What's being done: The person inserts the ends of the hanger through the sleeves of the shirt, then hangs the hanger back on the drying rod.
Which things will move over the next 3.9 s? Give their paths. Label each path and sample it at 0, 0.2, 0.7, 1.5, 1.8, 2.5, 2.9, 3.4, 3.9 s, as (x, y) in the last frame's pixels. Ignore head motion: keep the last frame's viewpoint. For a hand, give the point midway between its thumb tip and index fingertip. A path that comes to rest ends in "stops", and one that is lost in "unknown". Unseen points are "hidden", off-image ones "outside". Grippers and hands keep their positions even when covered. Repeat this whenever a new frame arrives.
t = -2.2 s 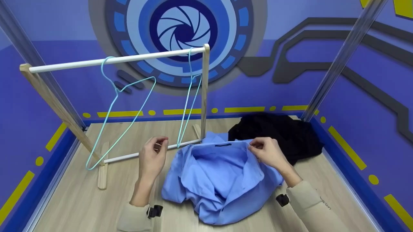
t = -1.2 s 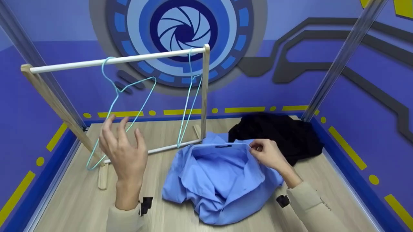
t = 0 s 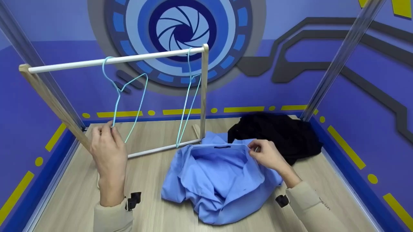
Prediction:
light turquoise wire hanger: (121, 92) (119, 92) (122, 89) (135, 97) (139, 102) (142, 108) (143, 114) (148, 124) (151, 132)
left hand: (116, 126) (116, 126) (118, 126) (125, 132) (127, 134) (127, 138) (127, 141) (129, 149) (132, 157)

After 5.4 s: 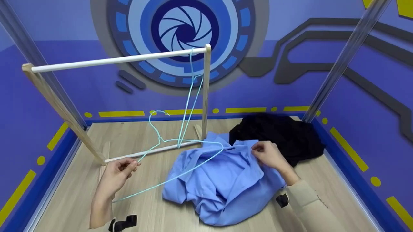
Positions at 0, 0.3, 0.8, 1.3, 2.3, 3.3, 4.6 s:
light turquoise wire hanger: (162, 142) (163, 143) (169, 145) (175, 147) (183, 153) (188, 154) (193, 154)
left hand: (141, 166) (143, 167) (149, 169) (155, 171) (165, 174) (169, 175) (174, 174)

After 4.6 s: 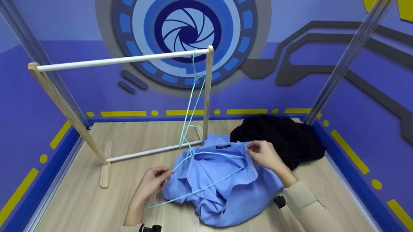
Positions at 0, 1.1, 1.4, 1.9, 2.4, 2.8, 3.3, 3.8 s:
light turquoise wire hanger: (194, 154) (201, 152) (205, 152) (210, 151) (217, 151) (221, 151) (224, 150) (228, 150)
left hand: (175, 174) (183, 171) (186, 171) (192, 170) (199, 169) (201, 167) (204, 166) (208, 165)
right hand: (248, 152) (246, 152) (244, 153) (241, 155) (238, 155) stops

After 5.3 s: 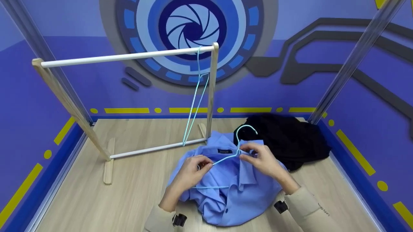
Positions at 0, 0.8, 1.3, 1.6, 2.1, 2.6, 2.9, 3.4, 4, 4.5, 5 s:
light turquoise wire hanger: (239, 153) (249, 153) (253, 152) (255, 151) (256, 149) stops
left hand: (215, 167) (200, 164) (196, 167) (194, 170) (194, 166) (193, 166) (193, 162) (191, 158) (190, 155) stops
right hand: (241, 155) (250, 156) (255, 155) (256, 154) (257, 152) stops

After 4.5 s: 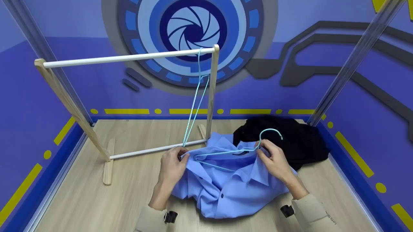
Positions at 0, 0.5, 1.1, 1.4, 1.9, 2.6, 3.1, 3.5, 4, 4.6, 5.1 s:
light turquoise wire hanger: (257, 149) (258, 149) (261, 146) (262, 145) (261, 146) (258, 147) (255, 147) (252, 147) (250, 146) (246, 147) (244, 147)
left hand: (191, 155) (192, 156) (193, 155) (193, 155) (193, 152) (194, 152) (200, 155) (210, 161) (215, 162) (222, 161) (220, 159)
right hand: (258, 151) (259, 151) (263, 147) (263, 146) (262, 147) (259, 148) (256, 148) (254, 148) (252, 147) (247, 147) (245, 148)

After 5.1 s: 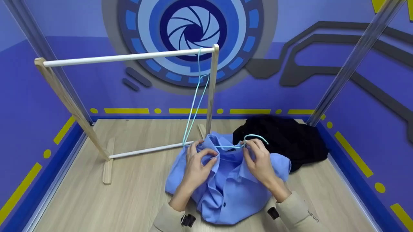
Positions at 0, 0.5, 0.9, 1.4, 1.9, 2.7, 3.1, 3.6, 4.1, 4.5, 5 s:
light turquoise wire hanger: (243, 147) (244, 147) (244, 148) (242, 149) (239, 152) (239, 151) (236, 150) (234, 149) (229, 144) stops
left hand: (220, 159) (212, 156) (205, 152) (206, 154) (212, 157) (212, 157) (209, 158) (206, 158) (202, 156) stops
right hand: (244, 148) (246, 148) (245, 149) (245, 151) (241, 153) (247, 148) (253, 145) (254, 145) (250, 149) (252, 152) (248, 150)

